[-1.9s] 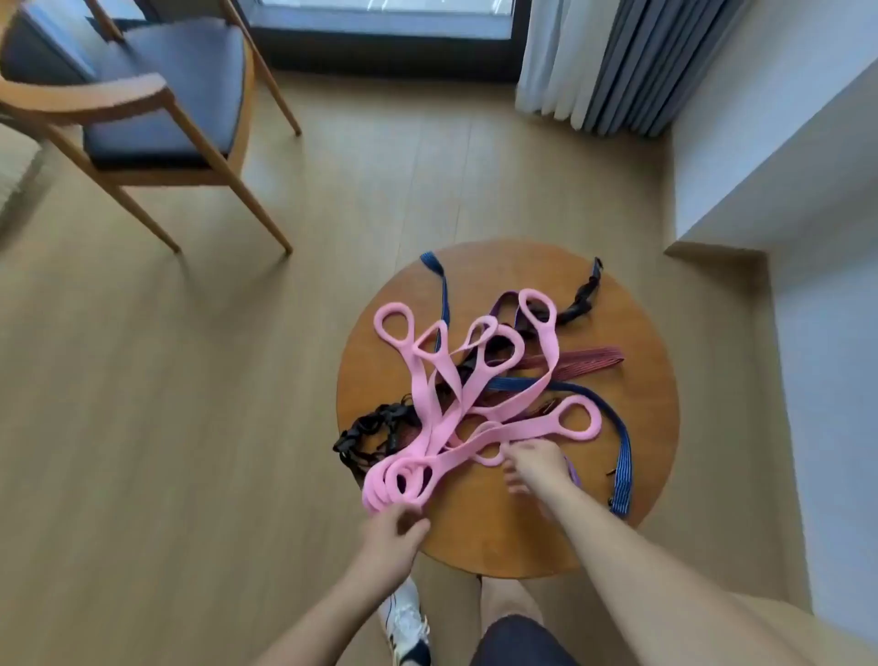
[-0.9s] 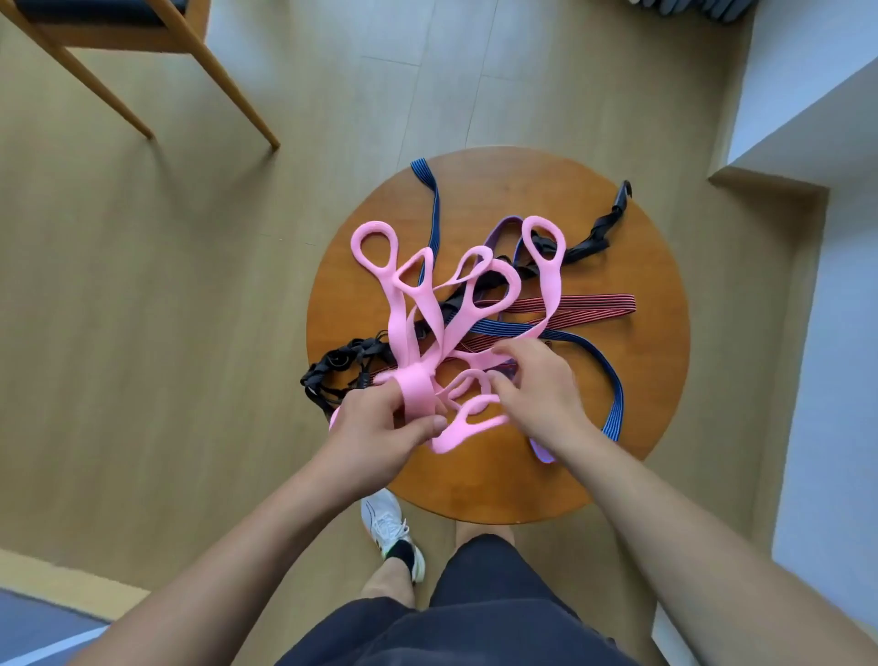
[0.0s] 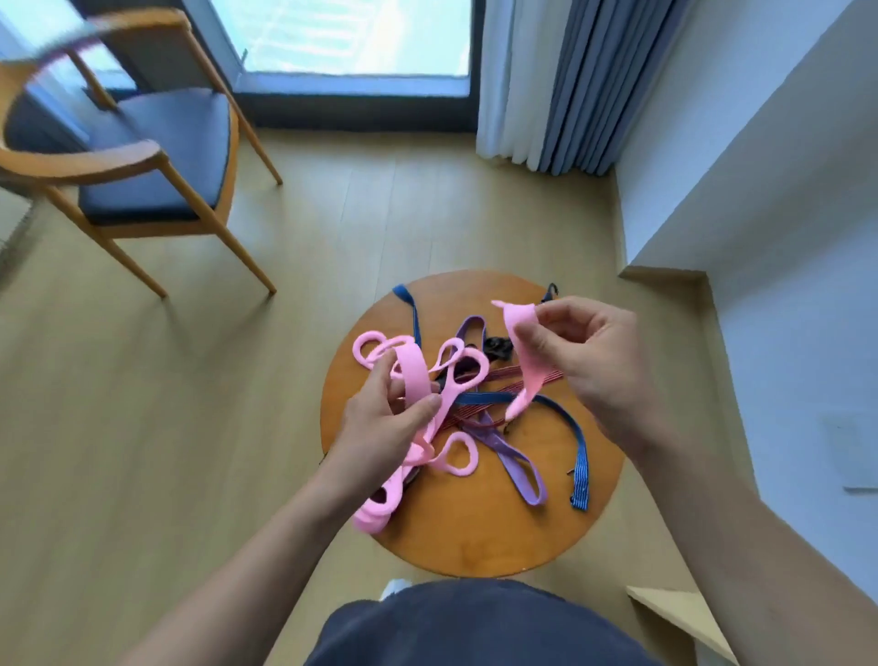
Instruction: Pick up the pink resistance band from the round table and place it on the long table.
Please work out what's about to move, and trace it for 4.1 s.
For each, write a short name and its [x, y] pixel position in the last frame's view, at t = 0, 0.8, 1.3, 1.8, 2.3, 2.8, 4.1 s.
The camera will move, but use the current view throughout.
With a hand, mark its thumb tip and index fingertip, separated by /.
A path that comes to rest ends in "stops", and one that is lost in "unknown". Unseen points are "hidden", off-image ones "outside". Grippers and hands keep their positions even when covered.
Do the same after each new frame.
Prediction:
pink resistance band: [413, 371] [512, 654] outside outside outside hidden outside
pink resistance band: [527, 350] outside outside outside outside outside outside
left hand: [440, 396]/[403, 342] outside unknown
right hand: [514, 322]/[519, 319] outside outside outside outside unknown

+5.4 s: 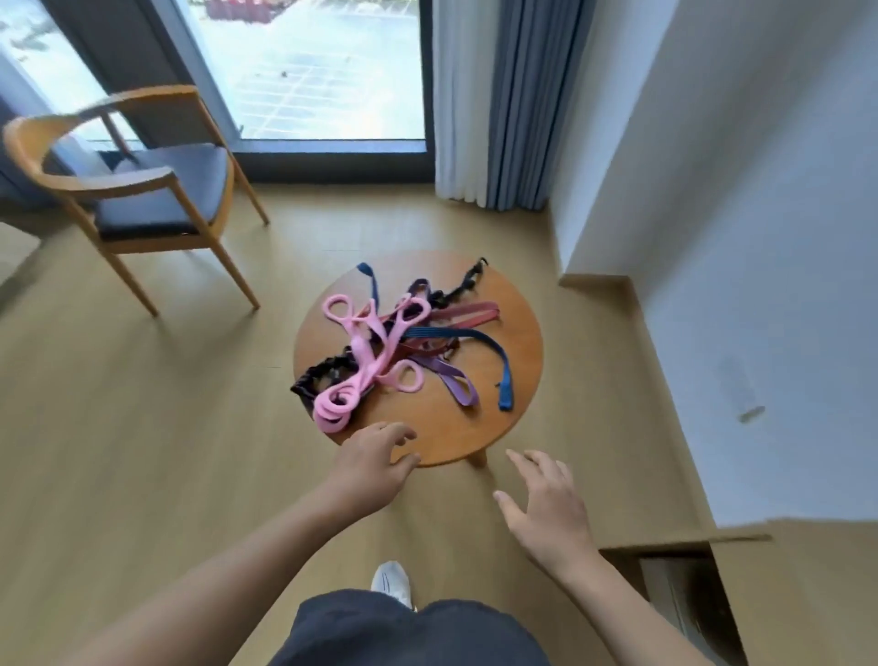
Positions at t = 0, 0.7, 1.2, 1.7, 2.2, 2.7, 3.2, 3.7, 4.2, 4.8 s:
pink resistance band: [376, 330] [376, 330] [376, 330] [362, 308] [371, 303] [361, 276] [355, 248] [350, 225] [337, 232] [325, 247]
left hand: [415, 453]/[413, 436] [382, 361]/[379, 364] [376, 345]/[382, 350] [350, 287]/[355, 287] [366, 272]/[363, 273] [353, 238]/[347, 236] [350, 207]/[340, 196] [348, 195]/[346, 185] [321, 188]/[318, 171] [321, 191]/[316, 192]
right hand: [498, 486]/[510, 445] [409, 369]/[413, 347] [413, 355]/[414, 346] [371, 313]/[372, 316] [376, 298]/[376, 294] [364, 283]/[368, 262] [356, 263]/[349, 244] [358, 268]/[356, 228] [348, 255]/[349, 252] [338, 270]/[356, 212]

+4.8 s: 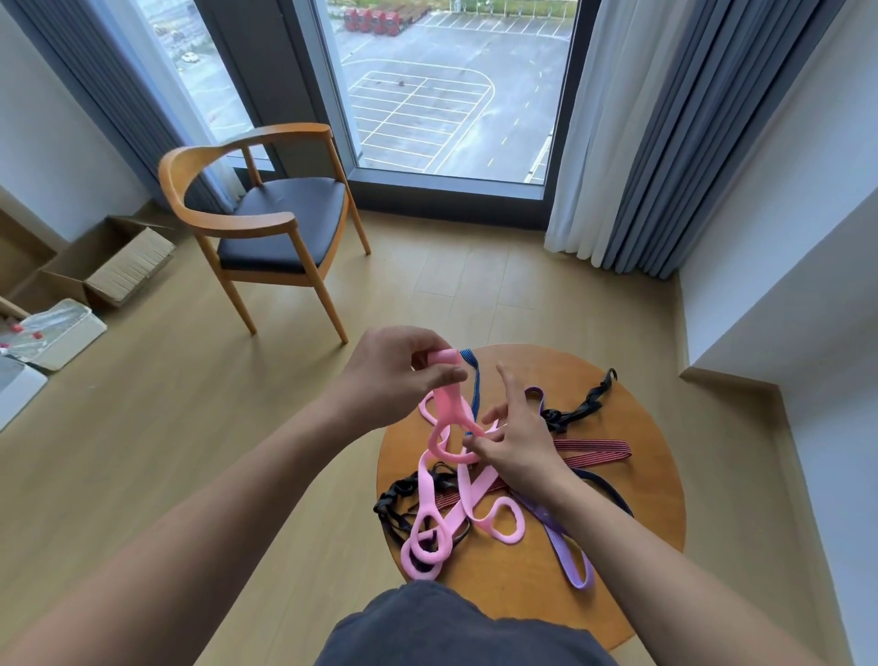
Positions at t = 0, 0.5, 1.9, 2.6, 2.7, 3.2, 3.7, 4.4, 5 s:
pink resistance band: [447, 398] [426, 431] [365, 458] [504, 488] [561, 560] hidden hidden hidden hidden
pink resistance band: [425, 481] [425, 481] [423, 417] [589, 479] [653, 553] outside hidden hidden hidden
left hand: [465, 368]/[456, 359] [406, 378]/[421, 409] [386, 417]/[385, 422] [584, 484]/[573, 465] [667, 579]/[651, 555] unknown
right hand: [460, 438]/[492, 360] [446, 486]/[456, 470] [410, 411]/[415, 407] [594, 534]/[608, 502] [650, 607]/[697, 554] outside unknown

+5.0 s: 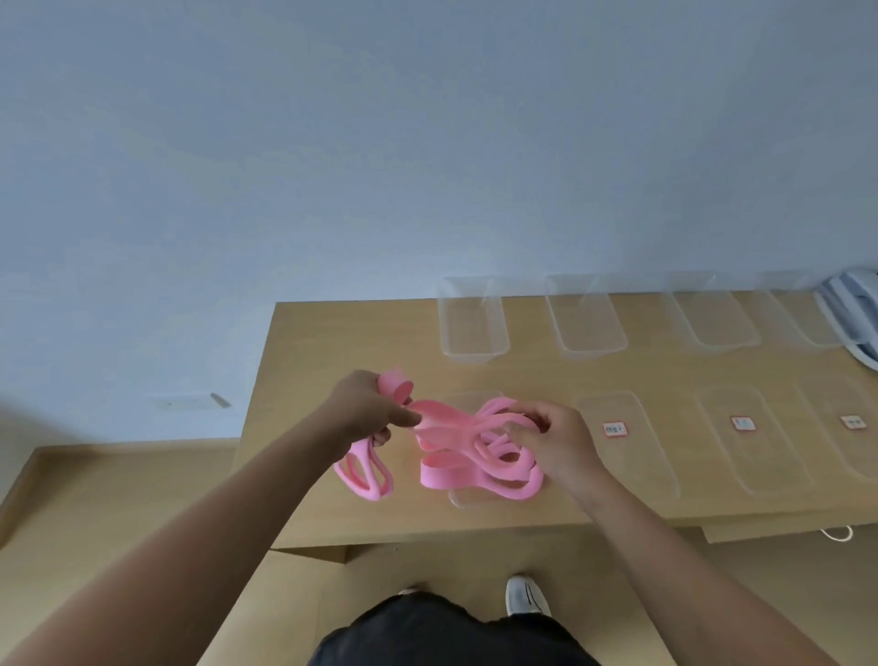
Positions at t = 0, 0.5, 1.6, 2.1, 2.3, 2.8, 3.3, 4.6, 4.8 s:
pink resistance band: [370, 439] [486, 383] [582, 410] [595, 405] stops
left hand: [414, 422]/[399, 412] [552, 307]/[521, 317] [568, 416]/[549, 392] outside outside outside outside outside unknown
right hand: [508, 427]/[498, 412] [530, 440]/[502, 391] [644, 406]/[652, 385] outside/[317, 611] outside outside outside outside outside

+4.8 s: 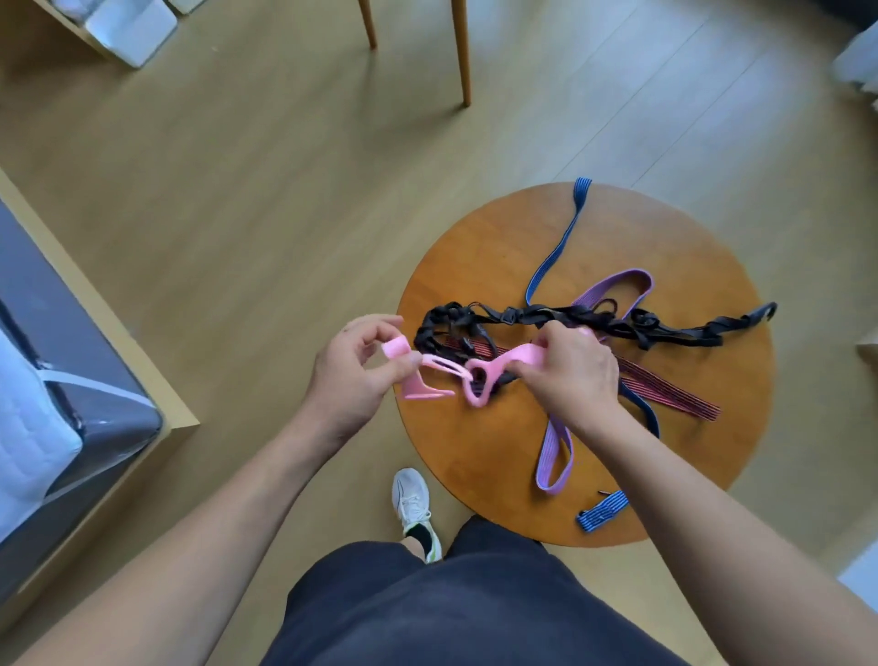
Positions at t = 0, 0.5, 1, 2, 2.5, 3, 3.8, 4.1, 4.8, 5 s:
thin pink resistance band: [407, 364] [403, 287] [540, 380] outside outside outside outside outside outside outside
pink resistance band: [528, 356] [553, 334] [584, 628] outside outside outside outside stops
left hand: [419, 357]/[405, 352] [393, 290]/[395, 267] outside/[691, 639] unknown
right hand: [518, 356]/[542, 354] [549, 367]/[548, 364] outside outside outside outside outside outside outside outside

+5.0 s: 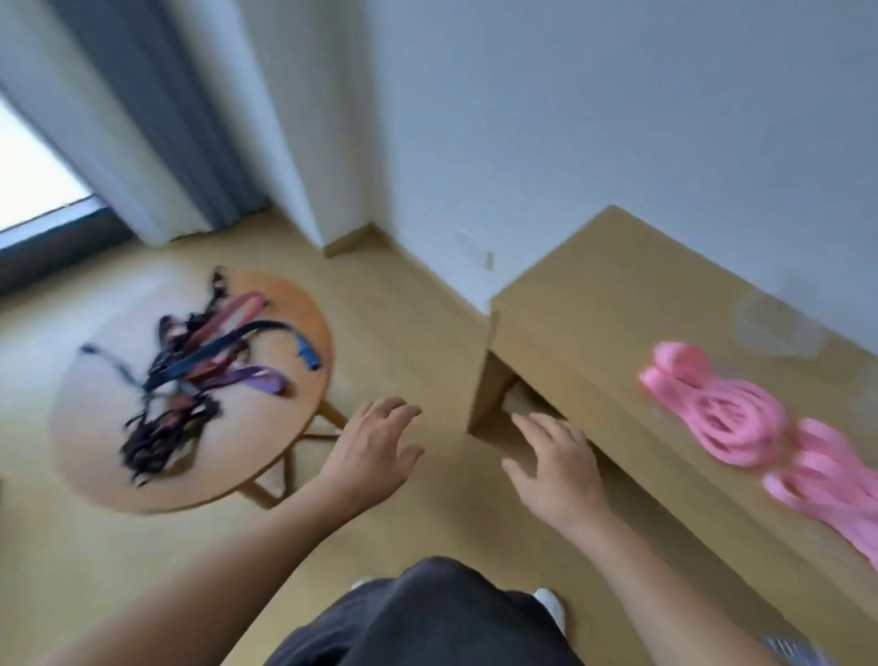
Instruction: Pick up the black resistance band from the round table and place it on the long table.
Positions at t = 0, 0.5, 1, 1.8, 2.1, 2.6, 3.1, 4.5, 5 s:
black resistance band: [171, 350] [171, 350] [171, 350] [147, 331] [113, 307] outside outside outside outside
blue striped strap: [206, 352] [206, 352] [206, 352] [206, 352] [148, 309] [96, 293] stops
left hand: [422, 445]/[415, 405] [155, 500]/[134, 480] [150, 408]/[131, 412] [151, 335]/[139, 340] [114, 300]/[110, 295] outside outside outside outside
right hand: [504, 455]/[515, 411] [270, 433]/[268, 394] [219, 361]/[213, 344] [205, 335]/[197, 327] [151, 307]/[128, 281] [60, 235]/[58, 239] outside outside outside

